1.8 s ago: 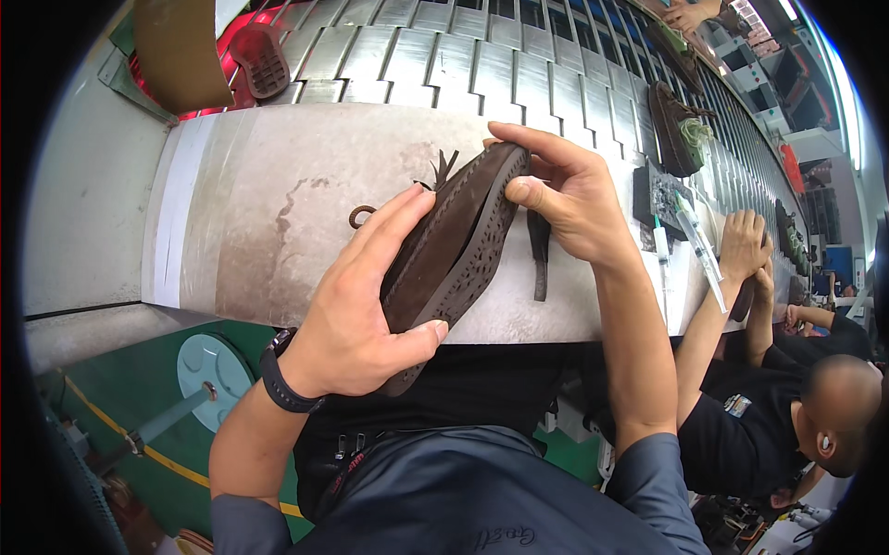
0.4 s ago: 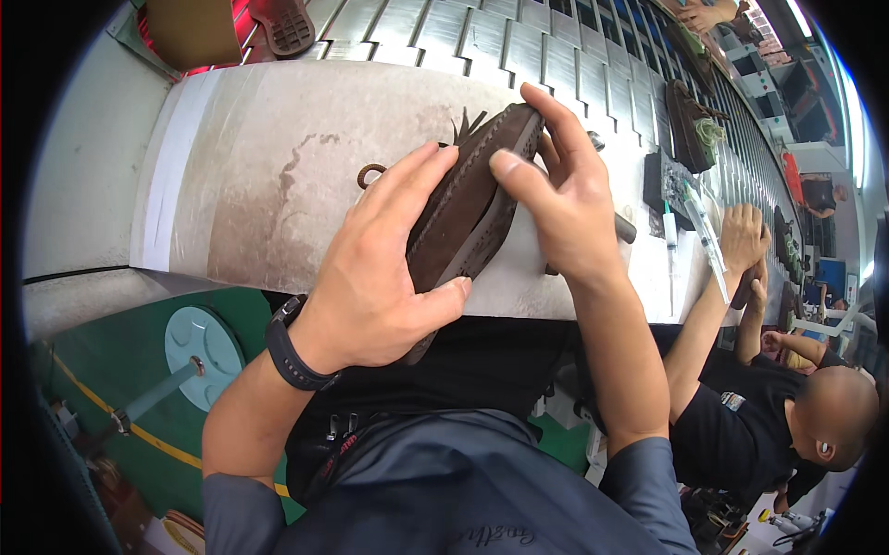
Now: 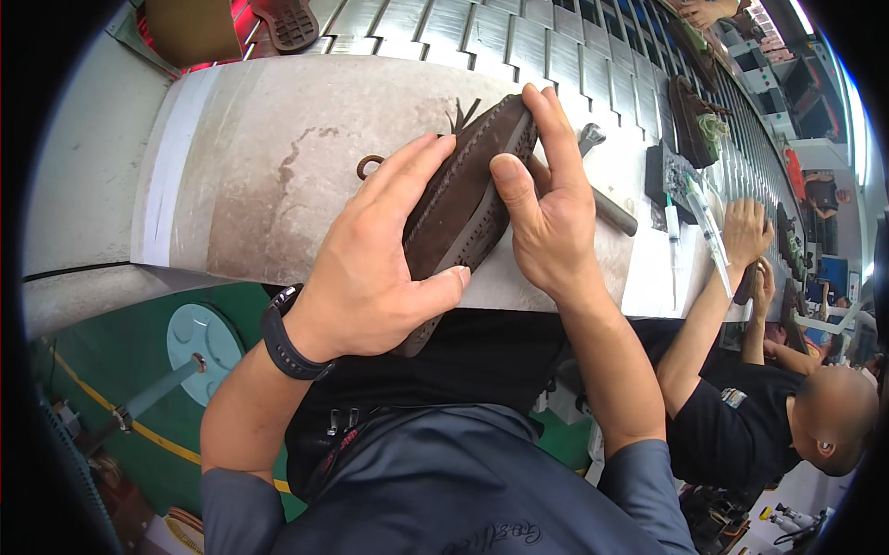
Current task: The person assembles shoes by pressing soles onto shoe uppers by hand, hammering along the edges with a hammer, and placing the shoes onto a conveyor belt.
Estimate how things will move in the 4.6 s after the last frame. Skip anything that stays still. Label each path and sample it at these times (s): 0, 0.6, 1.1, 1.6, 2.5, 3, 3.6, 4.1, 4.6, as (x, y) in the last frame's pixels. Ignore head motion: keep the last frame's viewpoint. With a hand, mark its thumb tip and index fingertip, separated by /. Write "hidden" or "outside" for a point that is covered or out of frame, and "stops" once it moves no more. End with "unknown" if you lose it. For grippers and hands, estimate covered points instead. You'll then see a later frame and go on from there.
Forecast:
brown leather lace-up shoe: (461, 212) (460, 205) (439, 216) (402, 239) (425, 249) (423, 251) (415, 248) (403, 247) (394, 251)
left hand: (448, 265)/(443, 135) (448, 262)/(442, 133) (433, 317)/(391, 204) (370, 58)/(388, 103) (414, 84)/(401, 131) (414, 76)/(393, 130) (410, 78)/(394, 132) (383, 85)/(375, 142) (380, 86)/(378, 144)
right hand: (482, 160)/(532, 90) (465, 214)/(531, 90) (463, 182)/(490, 79) (453, 245)/(488, 269) (426, 144)/(453, 179) (476, 291)/(492, 283) (449, 316)/(482, 327) (442, 316)/(471, 328) (437, 333)/(470, 337)

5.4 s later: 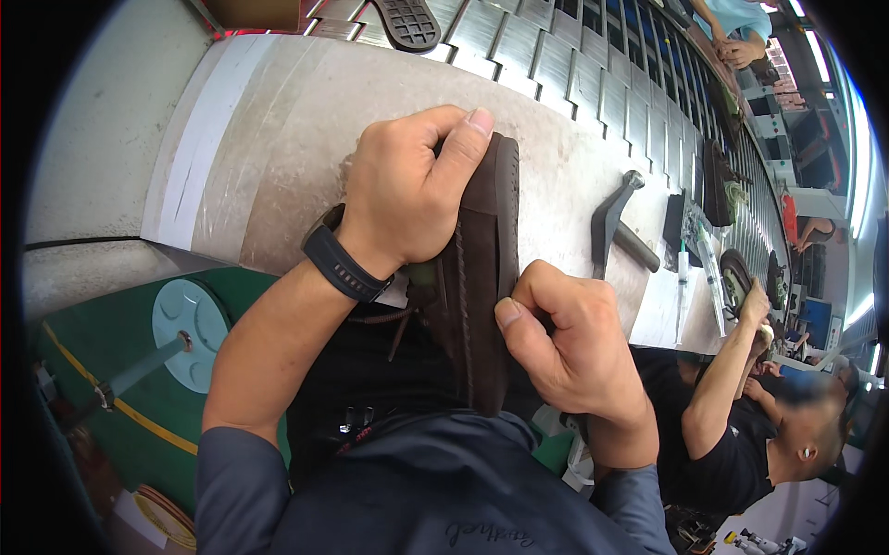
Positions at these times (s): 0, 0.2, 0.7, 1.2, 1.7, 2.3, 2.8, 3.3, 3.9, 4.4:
cobbler's hammer: (608, 226) (608, 226) (608, 226) (608, 226) (608, 226) (571, 409) (601, 454) (652, 363) (649, 228) (661, 159)
left hand: (476, 115)/(477, 142) (491, 112)/(470, 161) (481, 116)/(478, 139) (487, 114)/(475, 148) (500, 108)/(458, 149) (512, 125)/(467, 127) (508, 121)/(463, 132) (520, 129)/(473, 141) (510, 140)/(470, 143) (485, 117)/(472, 144)
right hand: (501, 306)/(532, 317) (507, 300)/(537, 314) (510, 254)/(530, 271) (509, 215)/(535, 236) (623, 188)/(622, 180) (544, 369)/(571, 345) (550, 427)/(566, 396) (580, 353)/(575, 328) (580, 218)/(559, 216) (601, 97)/(555, 102)

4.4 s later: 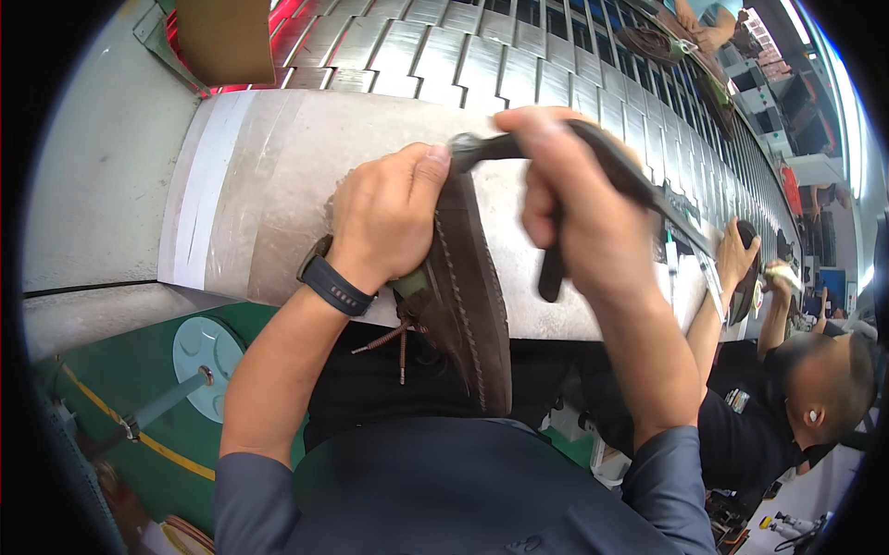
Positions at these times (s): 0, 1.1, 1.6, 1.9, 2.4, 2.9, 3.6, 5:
brown leather lace-up shoe: (461, 284) (495, 245) (562, 271) (496, 370) (431, 297) (450, 251) (499, 238) (585, 233)
cobbler's hammer: (597, 160) (725, 343) (775, 455) (752, 484) (559, 473) (578, 424) (604, 327) (788, 444)
left hand: (440, 145)/(437, 170) (552, 218)/(479, 70) (536, 351)/(603, 170) (488, 420)/(534, 302) (409, 391)/(406, 354) (465, 370)/(421, 255) (503, 321)/(484, 162) (567, 276)/(653, 130)
right hand: (529, 112)/(495, 122) (694, 290)/(618, 220) (694, 419)/(689, 343) (639, 497)/(638, 436) (490, 456)/(484, 408) (552, 406)/(565, 347) (564, 298)/(564, 258) (692, 401)/(735, 320)

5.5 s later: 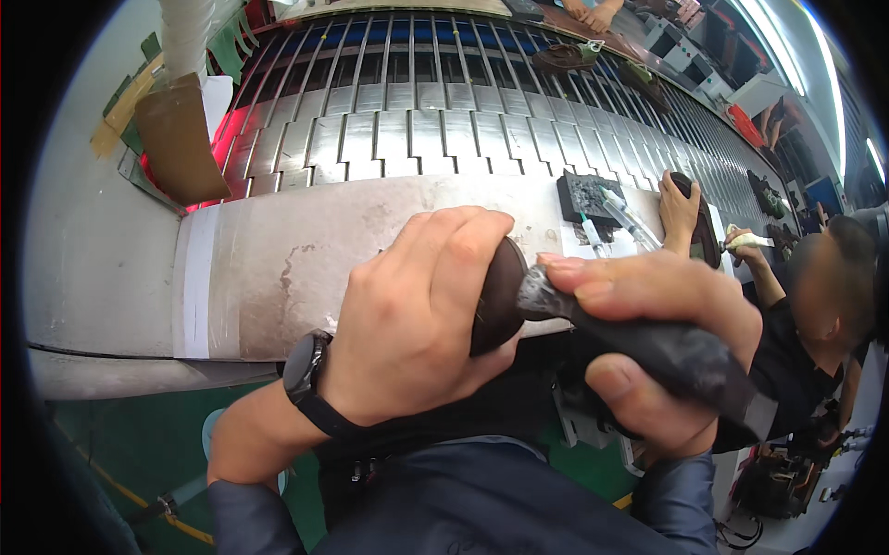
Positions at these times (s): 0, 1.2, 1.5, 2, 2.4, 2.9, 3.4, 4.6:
brown leather lace-up shoe: (497, 298) (404, 372) (252, 312) (345, 373) (369, 415) (393, 413) (503, 422) (480, 440)
cobbler's hammer: (667, 354) (584, 331) (462, 281) (452, 281) stops
left hand: (495, 316)/(511, 213) (437, 376)/(405, 310) (162, 330)/(187, 275) (224, 298)/(318, 263) (338, 451)/(328, 334) (372, 439)/(357, 359) (505, 386)/(499, 376) (497, 451)/(440, 345)
right hand: (579, 407)/(594, 296) (512, 345)/(501, 301) (485, 334)/(476, 290) (425, 475)/(389, 390) (413, 461)/(417, 379) (421, 461)/(424, 378) (499, 488)/(530, 424) (475, 478)/(492, 405)

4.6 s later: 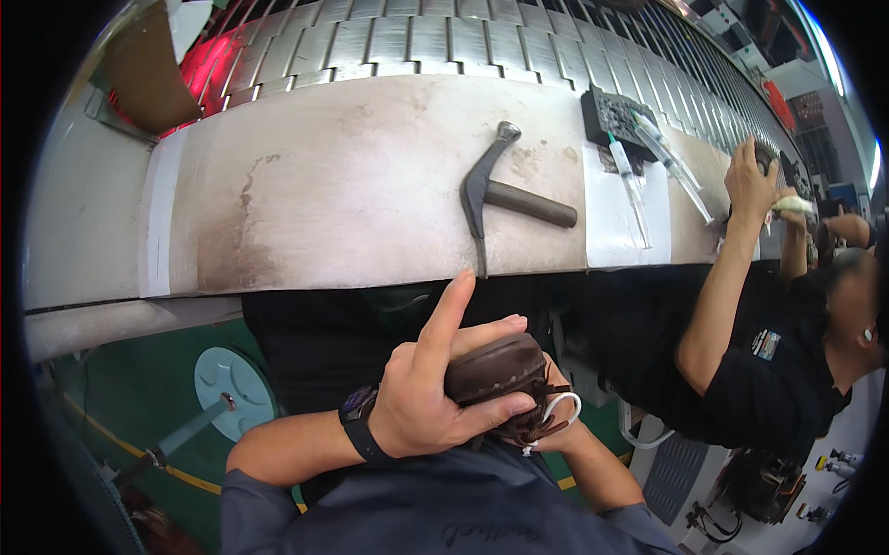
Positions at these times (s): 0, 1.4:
brown leather lace-up shoe: (500, 384) (484, 24)
left hand: (526, 402)/(470, 264) (318, 250)/(303, 276)
right hand: (486, 426)/(511, 343) (468, 69)/(502, 73)

